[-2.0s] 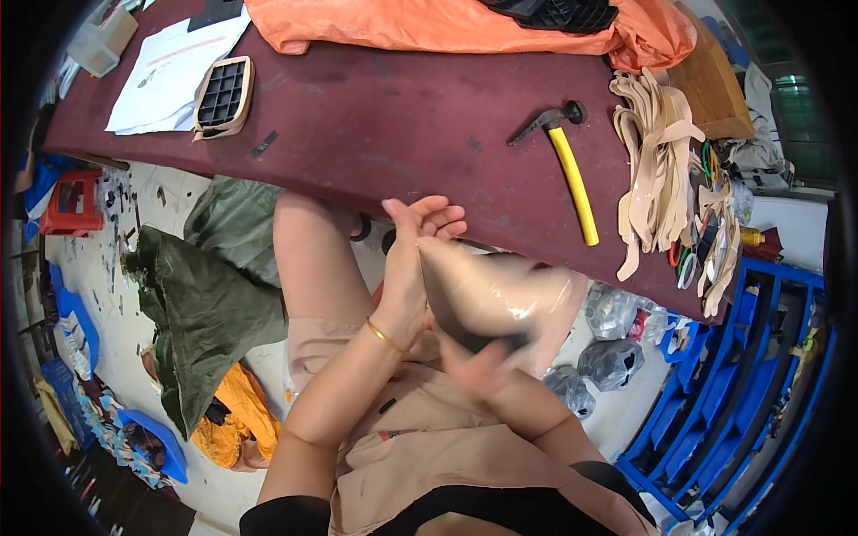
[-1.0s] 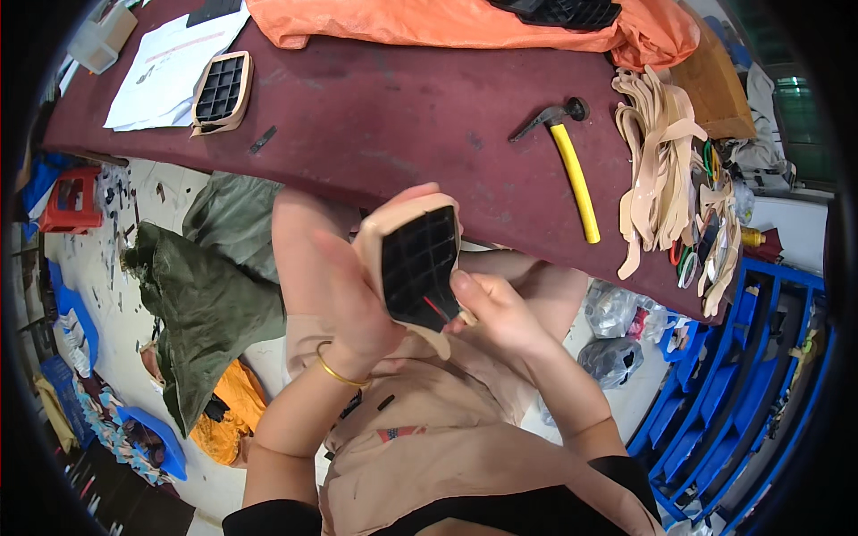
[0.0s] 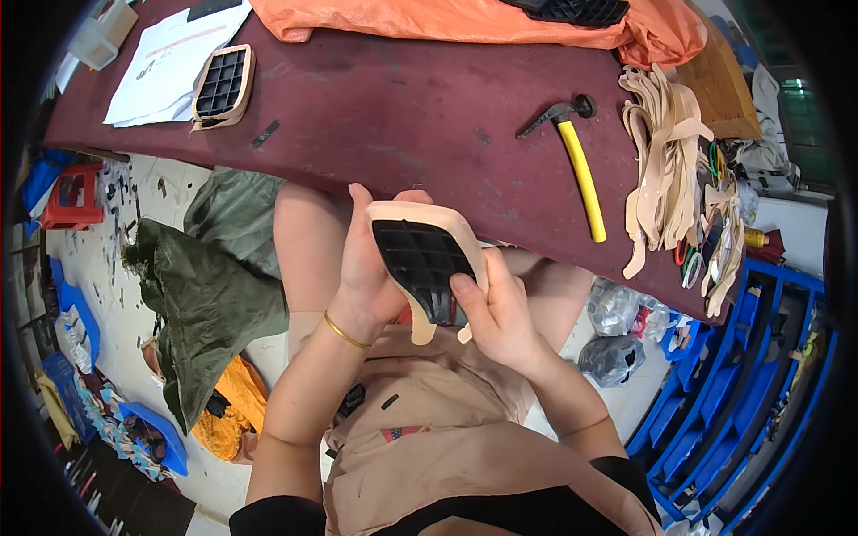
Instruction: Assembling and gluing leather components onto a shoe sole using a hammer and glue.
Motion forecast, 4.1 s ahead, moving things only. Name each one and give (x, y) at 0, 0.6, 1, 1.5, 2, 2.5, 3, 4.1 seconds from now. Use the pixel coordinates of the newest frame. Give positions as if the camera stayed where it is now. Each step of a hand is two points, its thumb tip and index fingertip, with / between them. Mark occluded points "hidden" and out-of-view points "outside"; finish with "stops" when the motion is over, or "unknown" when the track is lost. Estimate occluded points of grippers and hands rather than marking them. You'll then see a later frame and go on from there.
black sole with beige trim: (424, 263) (439, 244) (454, 247) (494, 238) (450, 256) (480, 247) (485, 253) (469, 190)
left hand: (356, 184)/(418, 195) (410, 208)/(422, 218) (417, 213)/(432, 224) (397, 274)/(400, 247) (432, 264)/(450, 246) (462, 289)/(471, 307) (456, 306)/(469, 300) (441, 140)/(458, 128)
right hand: (458, 275)/(462, 269) (529, 221)/(480, 263) (472, 263)/(460, 228) (506, 250)/(489, 216) (468, 278)/(490, 246) (490, 254)/(496, 240) (499, 260)/(493, 231) (517, 169)/(489, 162)

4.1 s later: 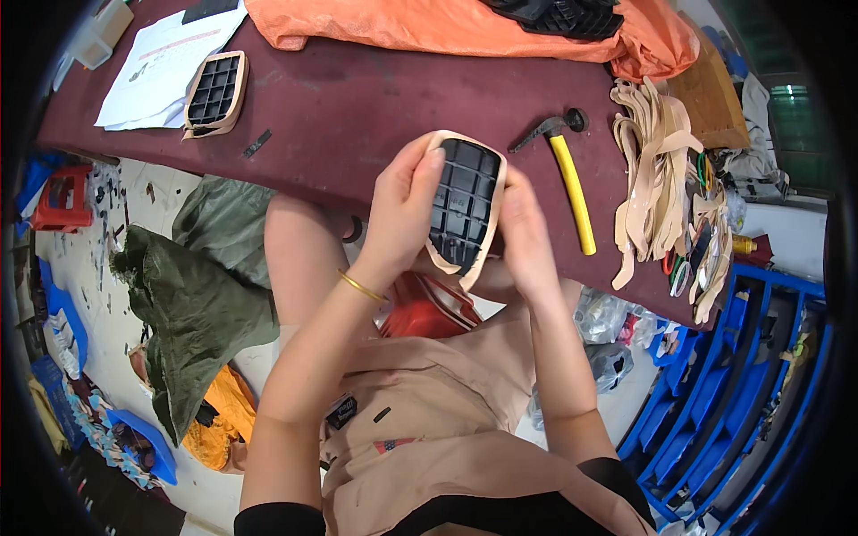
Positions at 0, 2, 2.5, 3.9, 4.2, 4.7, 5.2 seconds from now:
black sole with beige trim: (464, 205) (455, 165) (457, 165) (454, 134) (456, 129) (445, 111) (470, 123)
yellow-handled hammer: (567, 170) (567, 127) (562, 195) (498, 199) (499, 198) (591, 153) (579, 169)
left hand: (437, 154)/(453, 142) (464, 219)/(460, 209) (462, 220)/(457, 210) (435, 123)/(424, 95) (436, 124)/(422, 95) (436, 113)/(421, 67) (438, 103)/(455, 124)
right hand: (512, 184)/(484, 176) (567, 162)/(569, 126) (571, 219)/(574, 186) (510, 222)/(510, 186) (513, 220)/(509, 193) (589, 174)/(601, 147) (535, 165)/(543, 133)

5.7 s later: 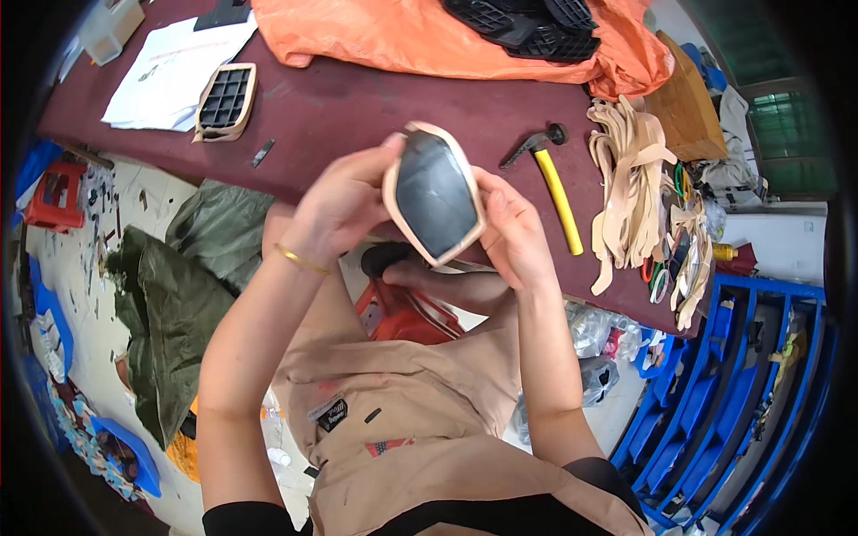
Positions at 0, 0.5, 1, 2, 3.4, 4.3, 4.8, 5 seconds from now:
black sole with beige trim: (434, 194) (233, 95) stops
black plastic sole: hidden hidden hidden hidden (436, 323) (430, 258) (426, 260) (428, 273)
beige leather strip: hidden hidden hidden (575, 160) (529, 133) (439, 319) (444, 316) (450, 329)
left hand: (394, 133)/(417, 148) (182, 108)/(192, 62) (441, 212)/(459, 195) (507, 216)/(510, 209) (409, 334)/(418, 285) (409, 269)/(414, 241) (413, 279)/(413, 245) (409, 296)/(420, 255)
right hand: (495, 188)/(463, 165) (628, 178)/(630, 176) (630, 180)/(634, 179) (589, 159)/(580, 155) (583, 187)/(528, 153) (459, 316)/(481, 308) (466, 310)/(483, 304) (470, 310)/(481, 296)

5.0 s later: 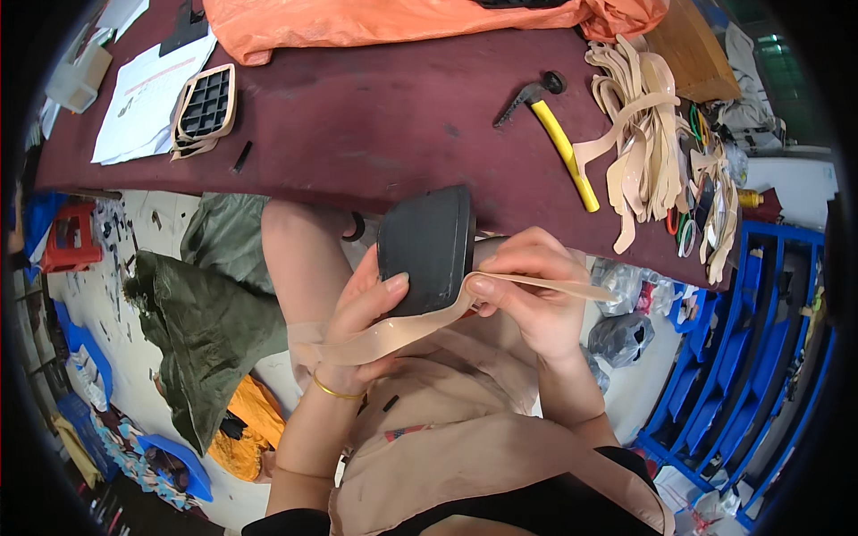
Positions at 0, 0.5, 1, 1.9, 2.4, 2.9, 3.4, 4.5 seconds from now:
black plastic sole: (426, 251) (426, 283) (424, 305) (488, 222) (468, 232) (452, 264) (455, 272) (437, 282)
beige leather strip: (453, 310) (451, 342) (449, 369) (460, 305) (441, 292) (426, 315) (424, 313) (409, 299)
left hand: (407, 278)/(417, 232) (402, 309)/(422, 248) (394, 343)/(423, 270) (404, 245)/(384, 192) (342, 259)/(355, 234) (405, 222)/(402, 198) (416, 250)/(423, 221) (384, 228)/(421, 232)
right hand: (474, 288)/(485, 271) (477, 279)/(486, 260) (493, 264)/(492, 248) (510, 241)/(521, 143) (491, 212)/(480, 176) (462, 259)/(460, 195) (462, 301)/(461, 208) (442, 218)/(431, 202)

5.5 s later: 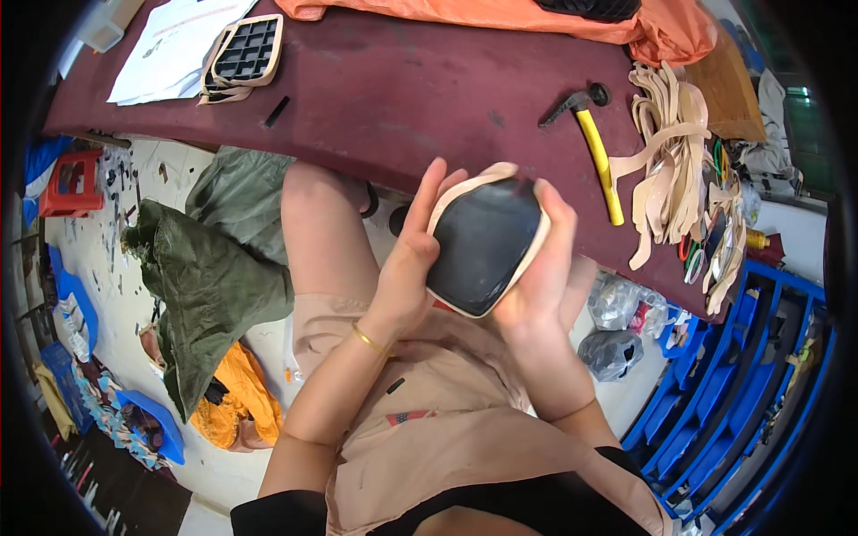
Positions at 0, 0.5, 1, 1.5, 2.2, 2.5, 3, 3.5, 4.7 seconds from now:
black plastic sole: (485, 241) (507, 236) (512, 239) (520, 251) (409, 267) (386, 248) (354, 266) (476, 209) (461, 157)
beige leather strip: (507, 288) (467, 285) (454, 266) (517, 221) (398, 224) (353, 199) (299, 269) (481, 155) (469, 98)
left hand: (420, 231)/(440, 168) (459, 286)/(454, 187) (496, 275)/(461, 197) (451, 232)/(458, 191) (304, 220)/(432, 191) (271, 194)/(409, 166) (331, 168)/(363, 210) (453, 251)/(471, 258) (438, 106)/(444, 92)
right hand: (553, 183)/(505, 170) (596, 209)/(548, 182) (595, 217)/(553, 185) (549, 280)/(518, 233) (427, 285)/(437, 308) (438, 292)/(438, 301) (407, 299)/(401, 270) (485, 236)/(493, 220) (494, 127)/(488, 119)

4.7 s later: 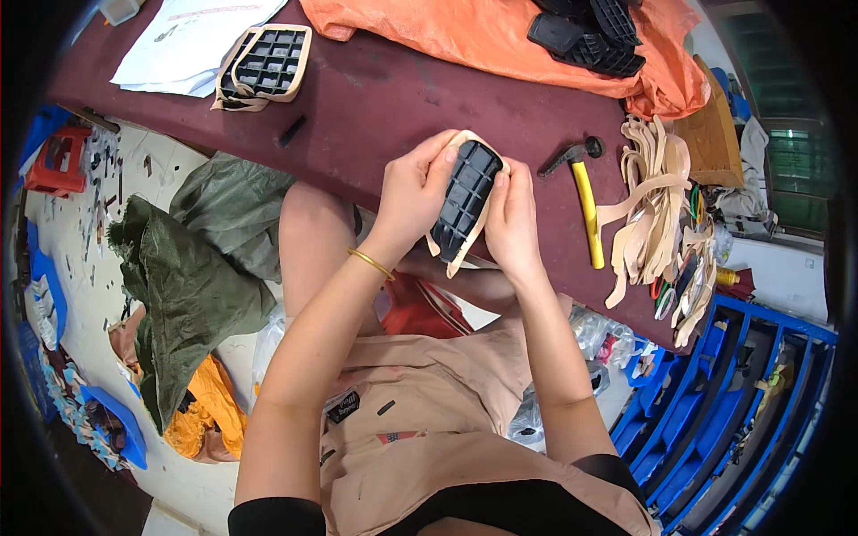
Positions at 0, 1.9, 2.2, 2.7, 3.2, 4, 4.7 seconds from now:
black plastic sole: (465, 198) (468, 203) (464, 195) (463, 193) (455, 185) (484, 210) (475, 148)
beige leather strip: (480, 142) (490, 153) (482, 140) (476, 138) (464, 129) (496, 156) (503, 117)
left hand: (451, 148)/(456, 133) (467, 146)/(466, 145) (451, 137)/(454, 135) (444, 137)/(447, 134) (431, 130)/(440, 126) (466, 159)/(467, 147) (438, 181)/(447, 168)
right hand: (500, 173)/(493, 164) (498, 196)/(489, 186) (473, 234)/(467, 216) (488, 198)/(477, 185) (468, 248)/(490, 187) (508, 178)/(504, 169) (575, 178)/(601, 172)

